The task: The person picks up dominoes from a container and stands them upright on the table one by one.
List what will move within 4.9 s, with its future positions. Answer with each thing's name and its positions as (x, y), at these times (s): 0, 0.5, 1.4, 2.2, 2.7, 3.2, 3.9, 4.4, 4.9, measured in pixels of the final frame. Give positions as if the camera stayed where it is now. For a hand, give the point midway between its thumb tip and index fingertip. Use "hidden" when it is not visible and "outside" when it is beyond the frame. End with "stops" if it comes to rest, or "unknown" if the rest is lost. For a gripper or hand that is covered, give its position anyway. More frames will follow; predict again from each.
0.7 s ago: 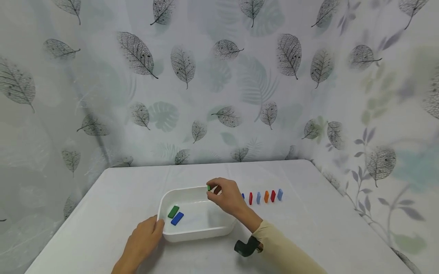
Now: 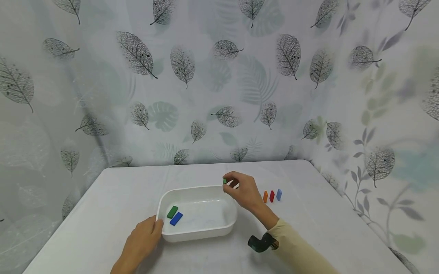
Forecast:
green domino: (225, 182) (238, 176) (265, 177) (282, 180) (285, 185) (286, 190) (286, 192) (286, 192) hidden
right hand: (225, 183) (240, 175) (267, 175) (284, 178) (287, 184) (288, 189) (289, 191) (290, 190) (266, 177)

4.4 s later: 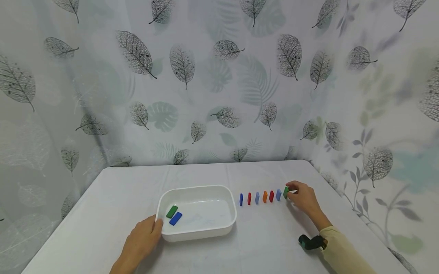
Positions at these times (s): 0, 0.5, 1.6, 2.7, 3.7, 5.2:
blue domino: (176, 218) (176, 218) (176, 218) (176, 226) (184, 216) (208, 193)
right hand: (290, 190) (266, 178) (182, 214) (180, 229) (185, 220) (208, 197)

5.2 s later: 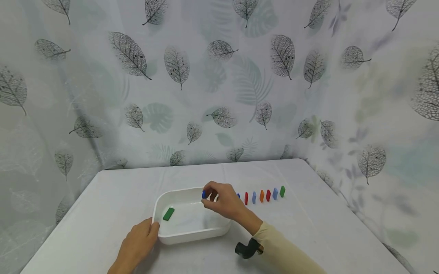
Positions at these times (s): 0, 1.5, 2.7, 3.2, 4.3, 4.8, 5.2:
blue domino: (204, 194) (250, 183) (284, 180) (289, 185) (289, 190) stops
right hand: (204, 198) (250, 186) (285, 181) (291, 184) (290, 190) (292, 189) (274, 176)

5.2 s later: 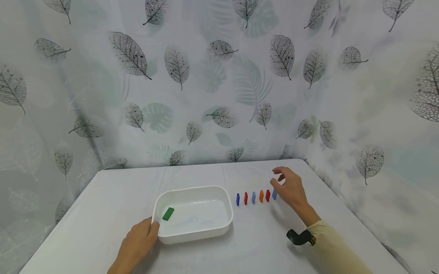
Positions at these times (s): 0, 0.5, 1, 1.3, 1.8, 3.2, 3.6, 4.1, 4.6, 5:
green domino: (168, 213) (168, 213) (168, 213) (168, 213) (168, 213) hidden (177, 212) (178, 209) (189, 199) (202, 194)
right hand: (274, 176) (223, 184) (201, 185) (184, 203) (173, 217) (174, 217) (177, 216) (177, 213) (187, 204) (201, 197)

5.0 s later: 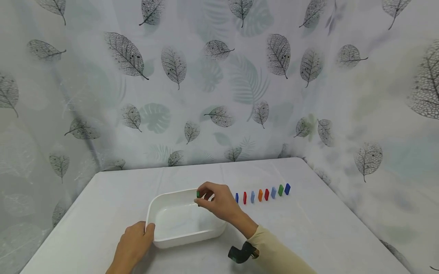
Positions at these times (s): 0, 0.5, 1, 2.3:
green domino: (199, 196) (214, 193) (224, 193) hidden
right hand: (198, 198) (213, 195) (225, 194) unknown

